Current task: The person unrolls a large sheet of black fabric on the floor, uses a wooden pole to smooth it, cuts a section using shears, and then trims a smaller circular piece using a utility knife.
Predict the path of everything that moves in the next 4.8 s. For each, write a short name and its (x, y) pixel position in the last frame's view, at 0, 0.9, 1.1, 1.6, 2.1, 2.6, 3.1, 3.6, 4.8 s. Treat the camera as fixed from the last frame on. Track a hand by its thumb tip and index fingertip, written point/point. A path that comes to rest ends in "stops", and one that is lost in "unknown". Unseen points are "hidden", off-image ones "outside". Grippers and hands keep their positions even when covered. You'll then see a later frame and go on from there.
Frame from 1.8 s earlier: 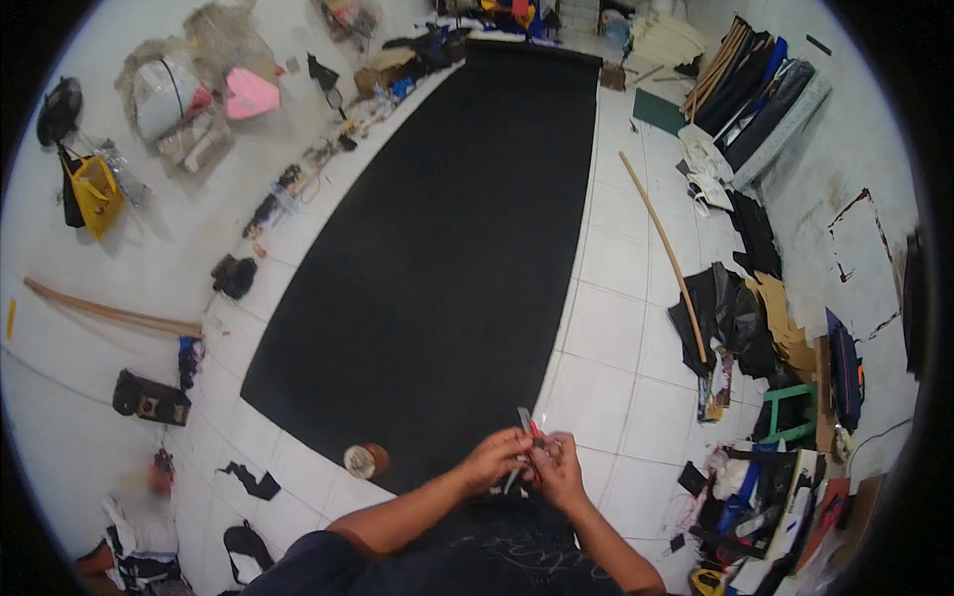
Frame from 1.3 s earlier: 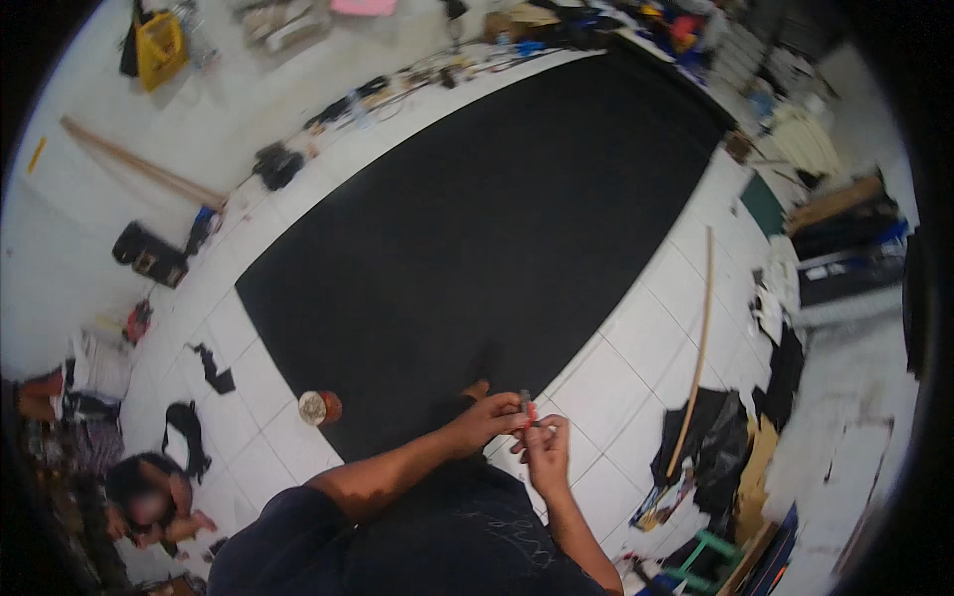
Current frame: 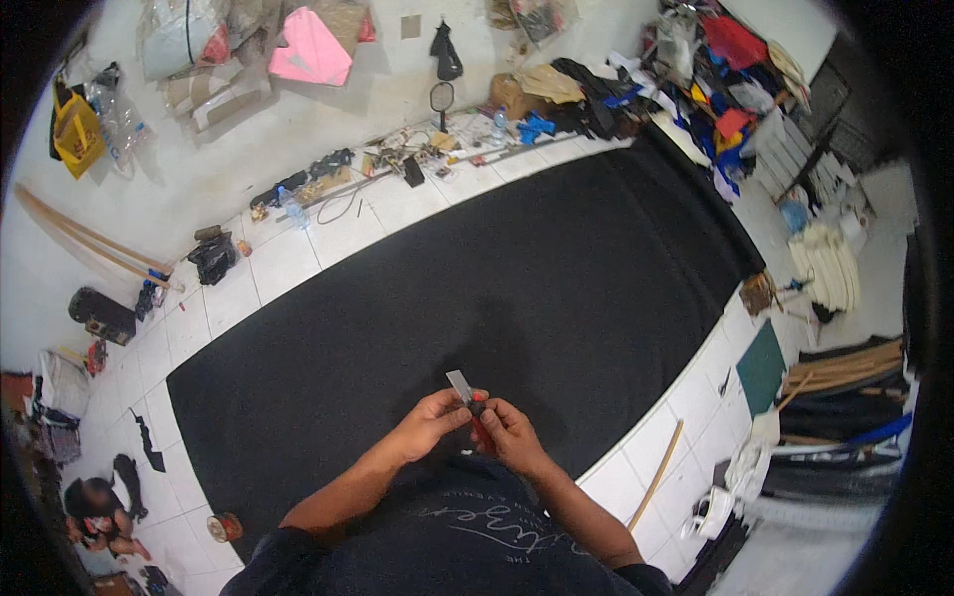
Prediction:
red utility knife: (474, 407) (531, 187) (532, 161) (499, 120) (465, 96) (484, 102) (458, 125) (450, 157) (445, 154)
left hand: (468, 411)/(482, 396) (531, 183)/(534, 187) (533, 159)/(534, 163) (497, 118)/(500, 120) (464, 93)/(468, 98) (418, 121)/(422, 122) (402, 139)/(403, 139) (401, 161)/(398, 165) (408, 172)/(408, 167)
right hand: (484, 412)/(472, 415) (540, 189)/(533, 186) (538, 165)/(534, 161) (503, 117)/(498, 119) (471, 95)/(468, 97) (480, 97)/(483, 101) (456, 119)/(460, 128) (446, 152)/(453, 162) (442, 151)/(445, 157)

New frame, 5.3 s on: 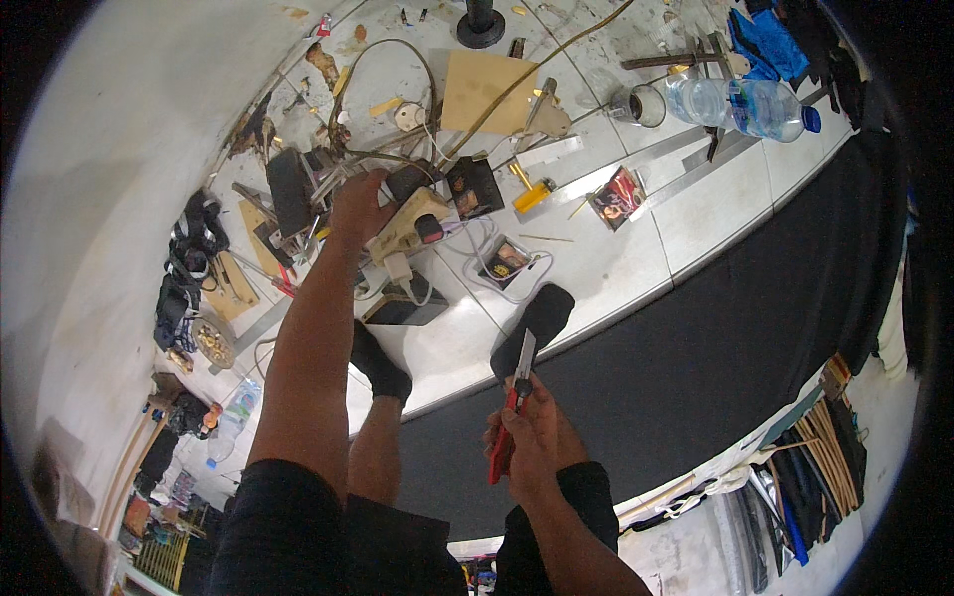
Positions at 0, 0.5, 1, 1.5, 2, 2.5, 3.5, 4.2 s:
red utility knife: (516, 396) (513, 396) (500, 441) outside (640, 529) (645, 527) outside (652, 593)
dark gray sharpening stone: (404, 182) (372, 187) (360, 380) hidden hidden hidden outside outside
left hand: (392, 205)/(384, 175) (371, 212)/(346, 184) (339, 394)/(298, 340) outside unknown
right hand: (504, 410)/(514, 381) (500, 401)/(490, 398) (499, 474)/(489, 433) outside/(582, 567) (628, 561)/(617, 520) (635, 553)/(652, 511) outside outside/(630, 595)

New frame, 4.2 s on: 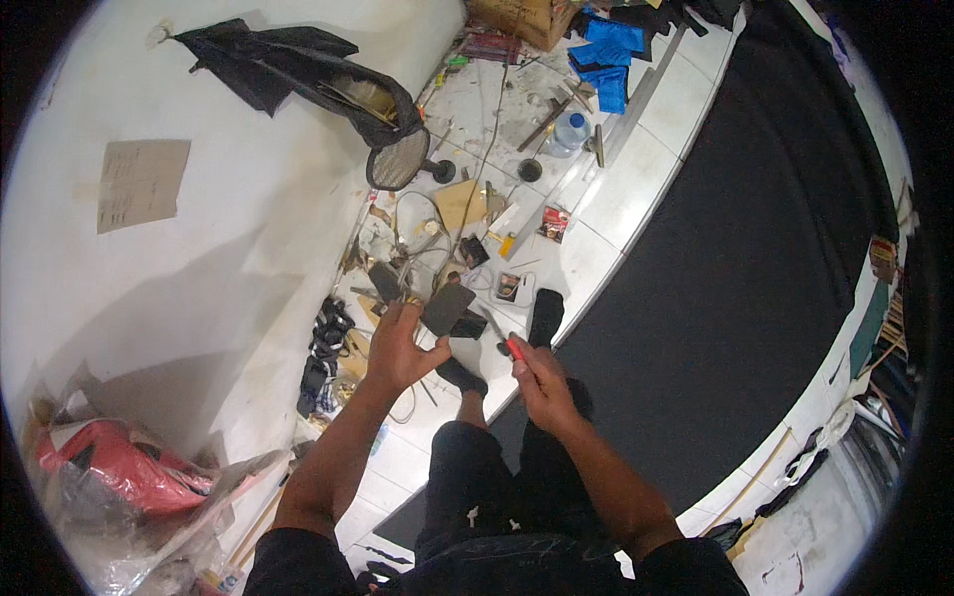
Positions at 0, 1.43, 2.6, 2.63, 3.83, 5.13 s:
red utility knife: (511, 344) (524, 356) (757, 473) (772, 470) (833, 441) (903, 270)
left hand: (443, 342)/(424, 311) (429, 277)/(413, 276) (637, 366)/(611, 357) (647, 362)/(618, 352) (875, 291)/(868, 287) unknown
right hand: (515, 366)/(507, 350) (522, 356)/(517, 356) (748, 481)/(746, 479) (765, 474)/(763, 472) (836, 436)/(830, 437) (905, 274)/(901, 272)

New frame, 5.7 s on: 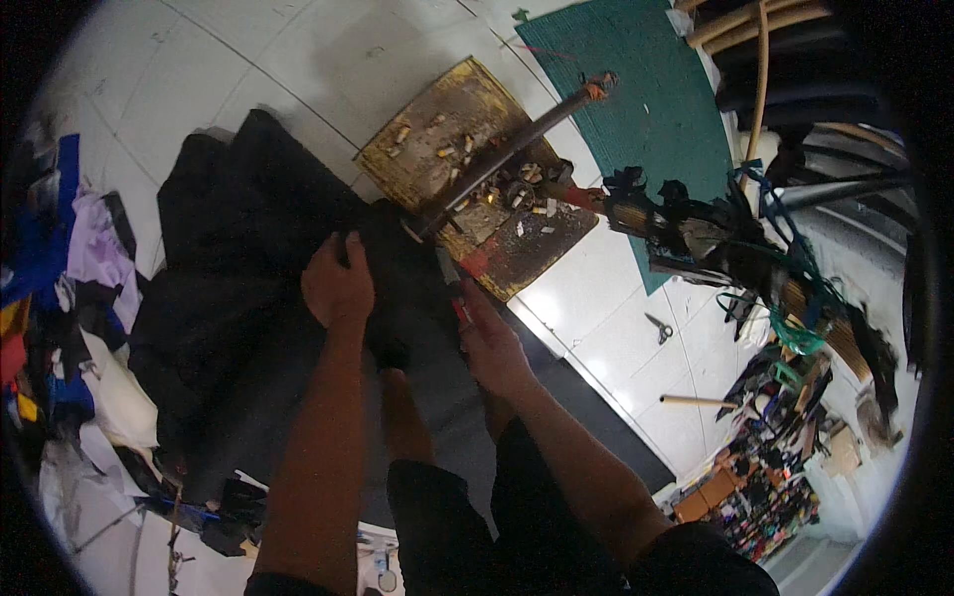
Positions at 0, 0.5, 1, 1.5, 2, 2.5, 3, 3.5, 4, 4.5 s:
red utility knife: (459, 302) (456, 299) (443, 296) (443, 306) (443, 300) (438, 298) (445, 290) (440, 284) (440, 282) (441, 271)
right hand: (467, 324)/(470, 286) (468, 318)/(464, 280) (460, 314)/(452, 281) (453, 330)/(453, 294) (451, 320)/(453, 281) (441, 326)/(451, 278) (454, 307)/(454, 268) (448, 301)/(449, 262) (448, 296)/(444, 261) (454, 281)/(434, 253)

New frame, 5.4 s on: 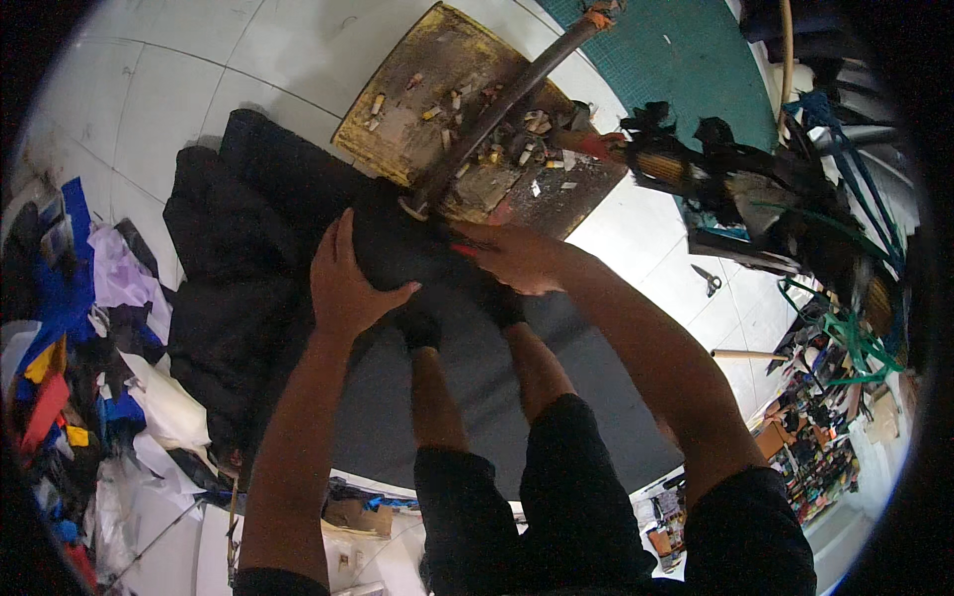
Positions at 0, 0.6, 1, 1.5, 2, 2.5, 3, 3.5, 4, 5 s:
red utility knife: (462, 246) (476, 265) (460, 258) (467, 251) (465, 240) (460, 241) (481, 243) (463, 246) (462, 248) (607, 311)
right hand: (477, 253)/(454, 221) (493, 280)/(476, 244) (475, 290)/(469, 250) (467, 268)/(466, 251) (460, 255)/(474, 261) (455, 242)/(476, 256) (456, 244)/(473, 252) (460, 259)/(471, 255) (459, 267)/(472, 264) (594, 340)/(596, 327)

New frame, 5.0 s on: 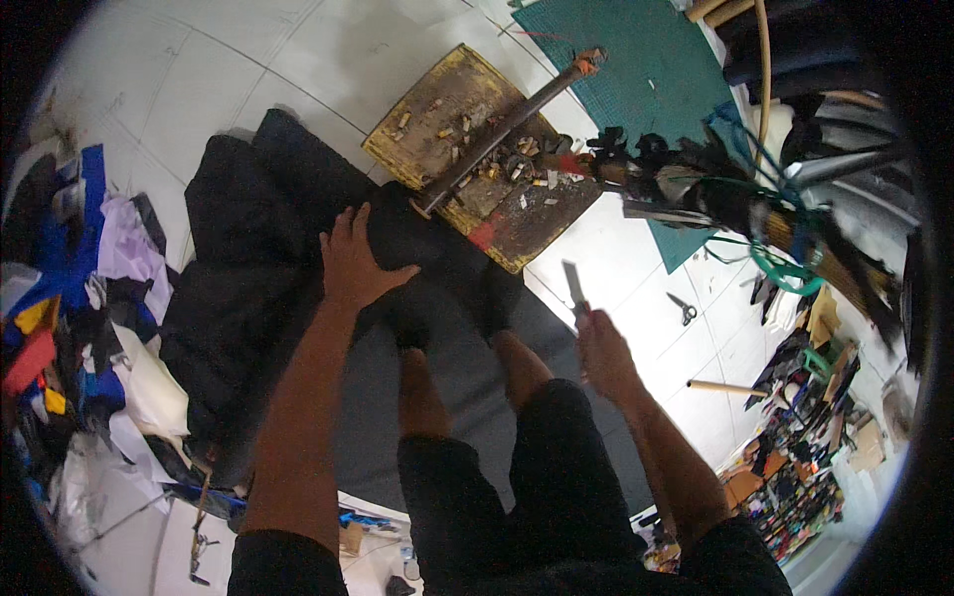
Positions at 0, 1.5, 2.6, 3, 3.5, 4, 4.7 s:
red utility knife: (581, 308) (328, 476) (269, 562) (349, 592) (370, 595) (390, 585) (424, 562)
left hand: (411, 267)/(367, 204) (445, 548)/(451, 540) (460, 569)/(472, 557) (476, 551)/(485, 541) (499, 579)/(505, 572) (472, 579)/(477, 572) (472, 561)/(474, 555)
right hand: (569, 332)/(572, 324) (357, 485)/(337, 464) (272, 567)/(269, 559) outside/(344, 590) outside/(368, 593) (396, 586)/(391, 582) (424, 562)/(424, 562)

